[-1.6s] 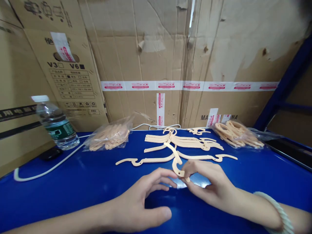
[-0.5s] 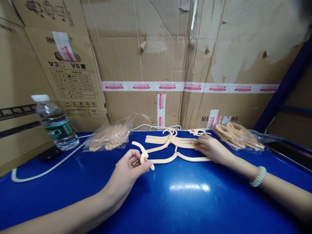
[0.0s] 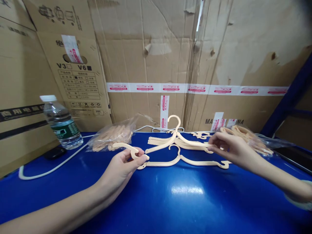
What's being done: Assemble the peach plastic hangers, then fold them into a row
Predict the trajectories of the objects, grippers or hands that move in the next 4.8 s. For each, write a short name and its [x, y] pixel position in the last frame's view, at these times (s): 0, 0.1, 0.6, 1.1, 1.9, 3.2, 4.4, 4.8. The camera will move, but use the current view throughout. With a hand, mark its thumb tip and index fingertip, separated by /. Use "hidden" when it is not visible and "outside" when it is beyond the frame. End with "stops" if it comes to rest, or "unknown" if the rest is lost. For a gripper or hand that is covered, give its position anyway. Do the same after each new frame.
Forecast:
peach hanger end piece: [131, 150] [127, 153] [130, 157] [130, 158] [130, 160] [129, 160] [131, 163] [133, 164]
peach plastic hanger: [175, 135] [181, 133] [190, 144] [191, 149] [185, 159] [183, 157] [180, 144] [179, 163]
left hand: [148, 156]/[144, 153] [146, 155]/[140, 154] [147, 161]/[143, 163] [147, 161]/[142, 166] [148, 165]/[140, 171] [147, 168]/[136, 170] [165, 226]/[174, 207] [159, 220]/[166, 185]
right hand: [207, 147]/[211, 148] [209, 151]/[212, 152] [215, 160]/[220, 161] [216, 159]/[221, 163] [214, 162]/[219, 167] [217, 159]/[221, 166] [213, 163]/[214, 162] [215, 172]/[217, 174]

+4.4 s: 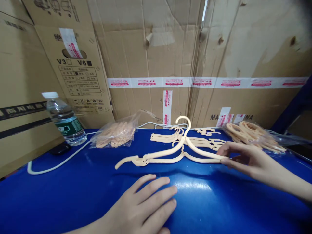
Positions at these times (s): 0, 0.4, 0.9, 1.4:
peach plastic hanger: [184, 140] [184, 161] [185, 159] [186, 158]
left hand: [169, 225]/[178, 206] [162, 217]/[170, 183] [165, 217]/[175, 181] [155, 194]/[167, 168]
right hand: [219, 160]/[220, 160] [221, 169]/[224, 172] [222, 166]/[224, 168] [234, 159]/[231, 155]

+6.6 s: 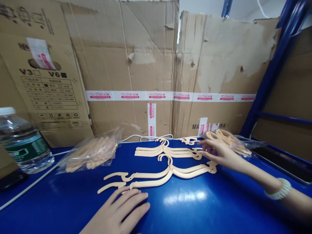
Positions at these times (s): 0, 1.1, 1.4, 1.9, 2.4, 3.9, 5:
peach hanger end piece: [190, 140] [191, 134] [165, 180] [128, 181] [117, 175] [109, 179] [101, 215]
peach plastic hanger: [163, 151] [163, 151] [163, 151] [163, 152] [165, 142] [177, 187] [171, 177]
right hand: [201, 151]/[198, 147] [187, 136]/[189, 139] [163, 184]/[167, 179] [177, 156]/[176, 159] [180, 148]/[183, 150] [197, 191]/[190, 188] [192, 184]/[193, 189]

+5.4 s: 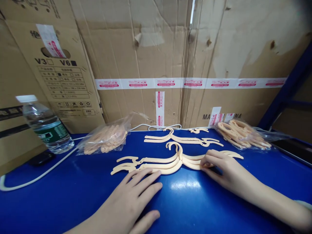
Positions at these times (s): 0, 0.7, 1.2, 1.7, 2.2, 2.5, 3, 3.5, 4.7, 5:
peach hanger end piece: [196, 131] [196, 131] [196, 131] [196, 131] [196, 131] [196, 131] [196, 131] [196, 131] [201, 124] [190, 150]
left hand: [158, 210]/[165, 187] [148, 199]/[156, 211] [139, 205]/[127, 219] [139, 210]/[129, 227] [143, 200]/[136, 210] [146, 193]/[143, 199] [148, 190]/[151, 192] [153, 188]/[154, 189] [150, 188]/[157, 192] [155, 209]/[171, 191]
right hand: [205, 165]/[203, 170] [203, 163]/[204, 168] [203, 162]/[204, 168] [203, 162]/[204, 168] [203, 163]/[204, 168] [204, 161]/[204, 167] [207, 157]/[206, 163] [206, 136]/[208, 142] [195, 126]/[196, 128] [194, 150]/[192, 151]

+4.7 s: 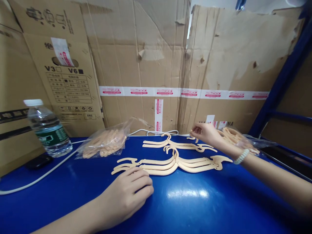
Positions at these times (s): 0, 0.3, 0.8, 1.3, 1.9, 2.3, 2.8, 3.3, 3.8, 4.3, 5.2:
peach hanger end piece: [196, 131] [185, 153] [147, 175] [141, 165] [122, 159] [128, 162] [127, 164] [120, 164] [126, 169] [127, 169] [128, 180]
peach plastic hanger: [169, 142] [169, 142] [169, 142] [169, 142] [183, 142] [188, 156] [187, 170] [181, 164] [182, 146] [176, 168] [178, 169]
left hand: [148, 190]/[155, 194] [153, 209]/[168, 191] [154, 189]/[153, 186] [148, 177]/[137, 170] [141, 163]/[136, 162] [143, 163]/[141, 169] [144, 168]/[137, 174] [141, 166]/[131, 171] [153, 208]/[161, 202] [154, 218]/[162, 190] [150, 210]/[160, 177]
right hand: [191, 132]/[192, 134] [189, 154]/[188, 155] [169, 191]/[170, 190] [185, 148]/[185, 149] [199, 156]/[198, 153] [203, 163]/[202, 162] [208, 167]/[203, 167] [203, 175]/[200, 171] [202, 165]/[200, 163] [200, 175]/[201, 178] [198, 178]/[190, 162]

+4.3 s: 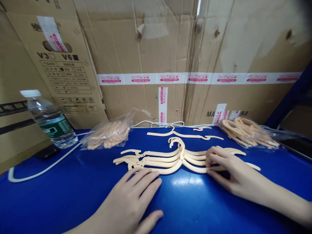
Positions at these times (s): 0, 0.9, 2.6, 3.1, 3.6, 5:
peach hanger end piece: [130, 161] [131, 172] [131, 172] [131, 172] hidden [134, 159]
peach plastic hanger: [182, 161] [184, 162] [183, 156] [184, 156] hidden [185, 155]
left hand: [159, 212]/[167, 183] [155, 203]/[165, 170] unknown
right hand: [210, 169]/[211, 172] [207, 172]/[198, 155] [200, 177]/[191, 149] [199, 178]/[191, 149] unknown

